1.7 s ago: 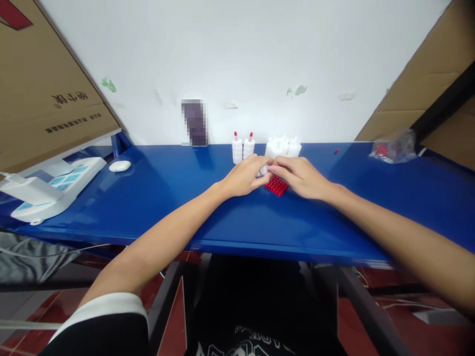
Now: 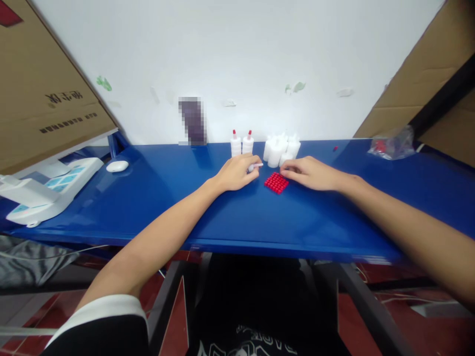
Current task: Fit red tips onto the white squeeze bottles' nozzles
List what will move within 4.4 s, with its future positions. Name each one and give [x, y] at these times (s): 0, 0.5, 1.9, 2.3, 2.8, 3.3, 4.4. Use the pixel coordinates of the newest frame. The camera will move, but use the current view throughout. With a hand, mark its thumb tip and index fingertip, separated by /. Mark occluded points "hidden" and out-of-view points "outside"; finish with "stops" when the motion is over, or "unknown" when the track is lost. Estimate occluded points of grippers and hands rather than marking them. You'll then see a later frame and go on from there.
stack of white nozzle caps: [252, 167] [253, 167] [253, 169] [253, 169] [262, 171] [259, 165] [265, 163]
left hand: [255, 170]/[260, 170] [256, 171]/[259, 170] [256, 172]/[262, 171] [257, 172]/[261, 171] [270, 174]/[274, 169] [266, 161]/[270, 157] [272, 163]/[278, 152]
right hand: [281, 174]/[283, 178] [285, 175]/[285, 176] [287, 175]/[279, 175] [289, 176]/[279, 175] [282, 167]/[280, 175] [305, 144]/[306, 154] [272, 163]/[278, 170]

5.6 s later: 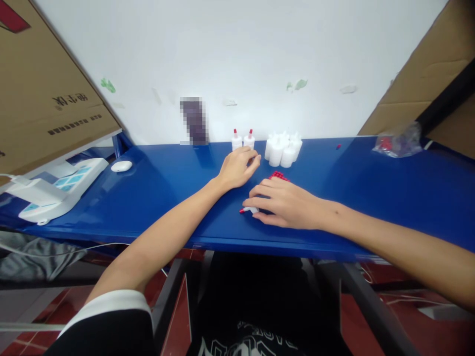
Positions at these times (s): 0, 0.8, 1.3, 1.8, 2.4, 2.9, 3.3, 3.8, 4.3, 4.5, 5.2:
stack of white nozzle caps: hidden [269, 168] [262, 164] [258, 166] [257, 167] [262, 167] [260, 165] [245, 148] stops
left hand: [260, 156]/[256, 166] [273, 172]/[274, 163] [261, 166]/[273, 160] [260, 170]/[268, 165] [259, 170]/[267, 166] [272, 172]/[269, 166] [272, 168]/[265, 168] [257, 144]/[253, 152] [240, 143]/[234, 132] [242, 145]/[239, 140] [235, 152]/[235, 147]
right hand: [254, 214]/[244, 207] [275, 162]/[286, 167] [287, 153]/[301, 169] [286, 176]/[290, 177] [286, 176]/[289, 181] [285, 169]/[282, 172] [281, 172]/[263, 169] [297, 154]/[280, 144] [299, 153]/[288, 144] [298, 151]/[289, 145] [279, 166]/[272, 167]

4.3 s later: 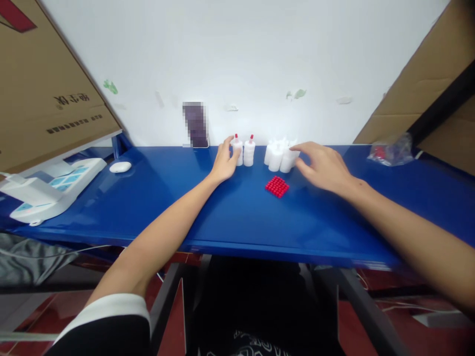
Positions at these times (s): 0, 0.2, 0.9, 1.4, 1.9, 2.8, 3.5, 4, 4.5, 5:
stack of white nozzle caps: [237, 151] [237, 152] [233, 153] [256, 162] [270, 176] [253, 168] stops
left hand: [241, 147]/[235, 137] [243, 150]/[239, 144] [236, 156]/[235, 151] [261, 165]/[257, 159] [276, 181]/[275, 175] [260, 171]/[257, 169] stops
right hand: [298, 159]/[288, 150] [298, 158]/[289, 151] [279, 172]/[272, 172] [279, 170]/[270, 170] [276, 169]/[288, 181] [288, 181]/[290, 182] [290, 182]/[290, 184] [291, 180]/[289, 181] [289, 181]/[289, 183] [290, 184]/[289, 186]

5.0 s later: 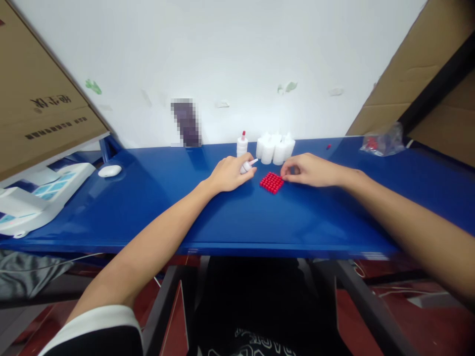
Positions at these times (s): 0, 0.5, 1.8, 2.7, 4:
stack of white nozzle caps: [246, 166] [249, 169] [246, 166] [261, 173] [256, 168]
small red tip: [283, 177] [282, 177] [257, 160] hidden hidden
left hand: [255, 170]/[251, 167] [258, 172]/[254, 168] [254, 164]/[253, 168] [263, 173]/[267, 170] [268, 172]/[261, 169]
right hand: [285, 180]/[284, 182] [286, 180]/[283, 183] [290, 159]/[294, 165] [276, 161]/[287, 178] [281, 168]/[284, 171]

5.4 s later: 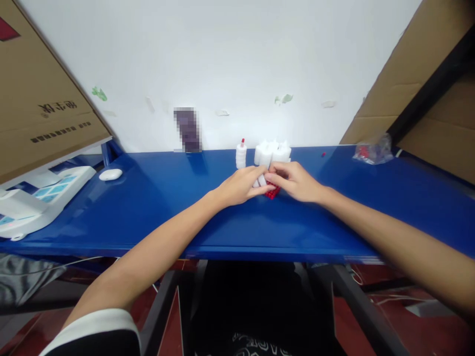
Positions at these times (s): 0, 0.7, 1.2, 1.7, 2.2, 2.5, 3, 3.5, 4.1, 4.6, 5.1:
stack of white nozzle caps: [260, 181] [249, 172] [249, 173] [250, 174] [249, 175] [254, 174] [245, 175] [247, 174] [259, 180] [258, 180] [247, 172]
small red tip: hidden [275, 172] [272, 173] [273, 174] [271, 175] [269, 168] [252, 172] [254, 171] hidden hidden hidden
white nozzle cap: hidden hidden hidden hidden hidden hidden [295, 154] [290, 158] [263, 176] [263, 177] [253, 169]
left hand: [274, 188]/[266, 184] [256, 174]/[262, 168] [256, 173]/[261, 169] [257, 175]/[260, 171] [257, 177]/[260, 174] [262, 177]/[263, 168] [250, 171]/[250, 180] [251, 175]/[251, 179] [269, 184]/[266, 179] [265, 183]/[266, 181] [250, 173]/[258, 172]
right hand: [263, 176]/[278, 184] [273, 176]/[274, 176] [271, 177]/[269, 179] [274, 177]/[271, 177] [272, 177]/[269, 180] [272, 168]/[269, 175] [298, 144]/[308, 158] [289, 148]/[294, 159] [263, 177]/[276, 186] [264, 178]/[273, 188] [275, 167]/[289, 178]

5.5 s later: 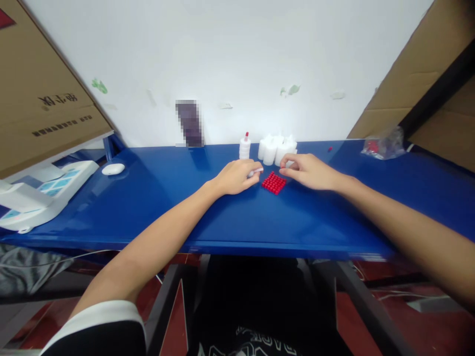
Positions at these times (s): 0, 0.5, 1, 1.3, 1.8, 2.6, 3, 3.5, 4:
stack of white nozzle caps: [253, 173] [253, 174] [252, 174] [252, 173] [261, 172] [246, 164] [250, 168] [259, 173] [261, 172]
white nozzle cap: hidden hidden hidden hidden hidden [301, 151] [296, 153] [264, 169] hidden
left hand: [258, 175]/[260, 177] [258, 175]/[259, 178] [257, 176]/[259, 178] [257, 175]/[260, 177] [273, 176]/[275, 161] [255, 160]/[254, 165] [262, 168]/[256, 171] [273, 179]/[268, 174] [270, 170]/[272, 172]
right hand: [280, 171]/[284, 172] [283, 171]/[278, 173] [281, 172]/[278, 176] [278, 172]/[277, 175] [270, 164]/[278, 176] [307, 141]/[303, 151] [297, 142]/[298, 152] [267, 168]/[277, 175] [274, 160]/[286, 173]

